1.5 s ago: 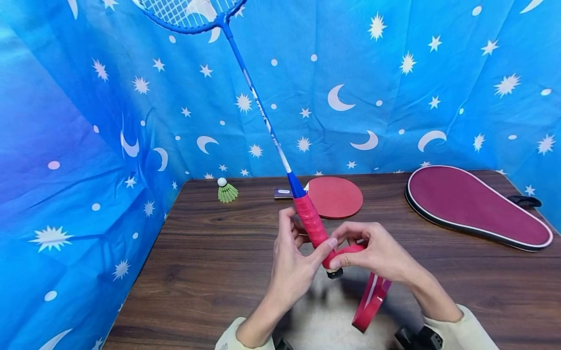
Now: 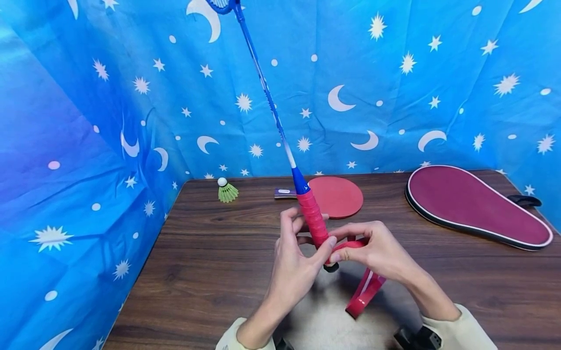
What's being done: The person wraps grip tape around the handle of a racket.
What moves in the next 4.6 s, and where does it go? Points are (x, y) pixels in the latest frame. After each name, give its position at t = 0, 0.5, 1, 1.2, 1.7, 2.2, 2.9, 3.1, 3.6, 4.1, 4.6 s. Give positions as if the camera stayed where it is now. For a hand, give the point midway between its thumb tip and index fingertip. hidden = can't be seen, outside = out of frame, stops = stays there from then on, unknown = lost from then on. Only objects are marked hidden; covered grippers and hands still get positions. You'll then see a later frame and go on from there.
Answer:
blue badminton racket: (279, 124) (275, 124) (268, 124) (272, 123) (262, 132) (264, 129) (262, 125) (256, 131) (272, 121) (274, 125) (263, 128)
red grip tape: (370, 282) (373, 285) (373, 285) (375, 285) (378, 286) (379, 283) (380, 278) (379, 278) (386, 275) (393, 275) (367, 241)
left hand: (326, 223) (324, 223) (322, 222) (323, 221) (327, 224) (326, 226) (326, 224) (327, 222) (337, 220) (340, 215) (337, 215)
right hand: (333, 246) (332, 250) (334, 247) (333, 246) (333, 244) (334, 247) (340, 248) (341, 245) (349, 243) stops

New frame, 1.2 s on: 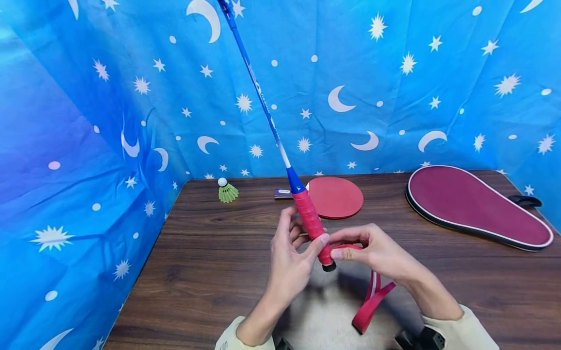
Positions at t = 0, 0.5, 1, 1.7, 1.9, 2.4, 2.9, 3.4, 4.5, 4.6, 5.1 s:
blue badminton racket: (273, 123) (262, 132) (264, 129) (262, 125) (256, 131) (272, 122) (274, 126) (263, 129) (271, 126) stops
red grip tape: (375, 285) (378, 286) (379, 284) (380, 279) (379, 278) (386, 276) (393, 276) (367, 241) stops
left hand: (323, 222) (327, 225) (326, 227) (326, 224) (327, 222) (337, 220) (340, 215) (338, 215) (341, 219) (341, 218) (337, 223)
right hand: (333, 247) (333, 244) (334, 247) (340, 248) (341, 246) (349, 244) (354, 242) (350, 243) (348, 246) stops

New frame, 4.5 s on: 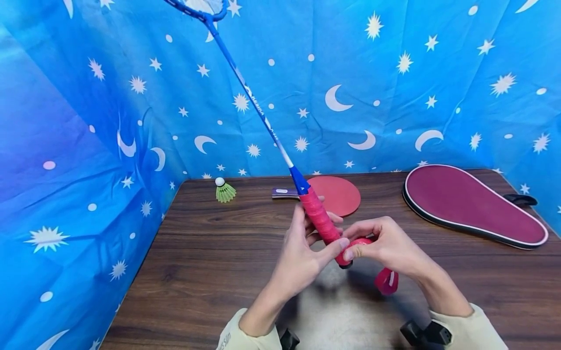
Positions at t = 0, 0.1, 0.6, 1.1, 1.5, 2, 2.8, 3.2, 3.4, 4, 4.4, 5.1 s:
blue badminton racket: (267, 125) (270, 123) (270, 122) (275, 116) (281, 113) (277, 118) (267, 117) (280, 117) (280, 119) (273, 113) (284, 113) (299, 106)

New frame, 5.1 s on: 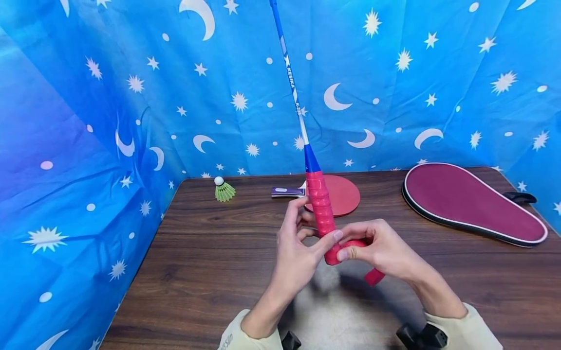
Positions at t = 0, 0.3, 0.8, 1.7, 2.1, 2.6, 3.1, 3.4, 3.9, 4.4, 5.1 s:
blue badminton racket: (298, 105) (291, 106) (297, 106) (295, 108) (278, 111) (300, 107) (299, 107) (294, 107) (305, 101) (314, 103) (266, 123)
red grip tape: (353, 244) (355, 245) (355, 249) (355, 243) (358, 242) (357, 242) (355, 245) (352, 245) (356, 247) (369, 255) (375, 254)
left hand: (332, 215) (331, 215) (332, 216) (337, 219) (336, 220) (341, 220) (340, 224) (336, 222) (340, 225) (350, 233) (347, 232)
right hand: (339, 247) (341, 248) (342, 249) (339, 246) (341, 243) (340, 244) (340, 245) (340, 246) (344, 251) (354, 264) (358, 262)

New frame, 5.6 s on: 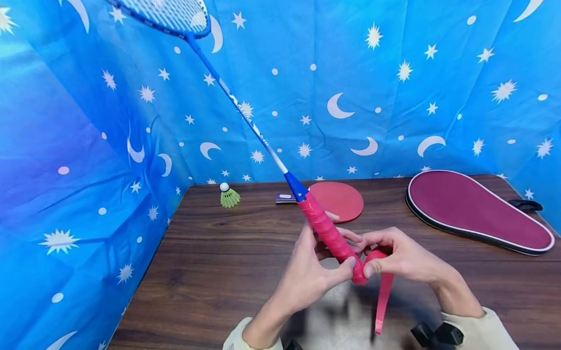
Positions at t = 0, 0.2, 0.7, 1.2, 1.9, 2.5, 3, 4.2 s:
blue badminton racket: (259, 136) (257, 138) (256, 140) (243, 145) (248, 150) (236, 153) (248, 147) (259, 130)
red grip tape: (378, 258) (379, 256) (379, 254) (389, 268) (384, 270) (390, 271) (389, 275) (375, 246)
left hand: (351, 238) (350, 240) (348, 240) (346, 239) (347, 240) (348, 244) (336, 229) (325, 215)

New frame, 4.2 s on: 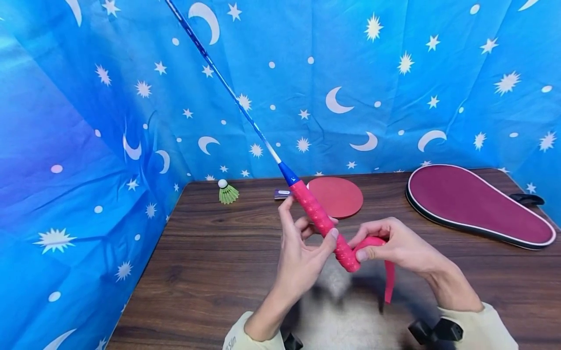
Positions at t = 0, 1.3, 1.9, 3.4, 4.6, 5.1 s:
blue badminton racket: (255, 126) (264, 128) (272, 119) (264, 133) (255, 128) (259, 124)
red grip tape: (374, 243) (363, 247) stops
left hand: (324, 213) (330, 219) (332, 217) (333, 219) (326, 218) (328, 217)

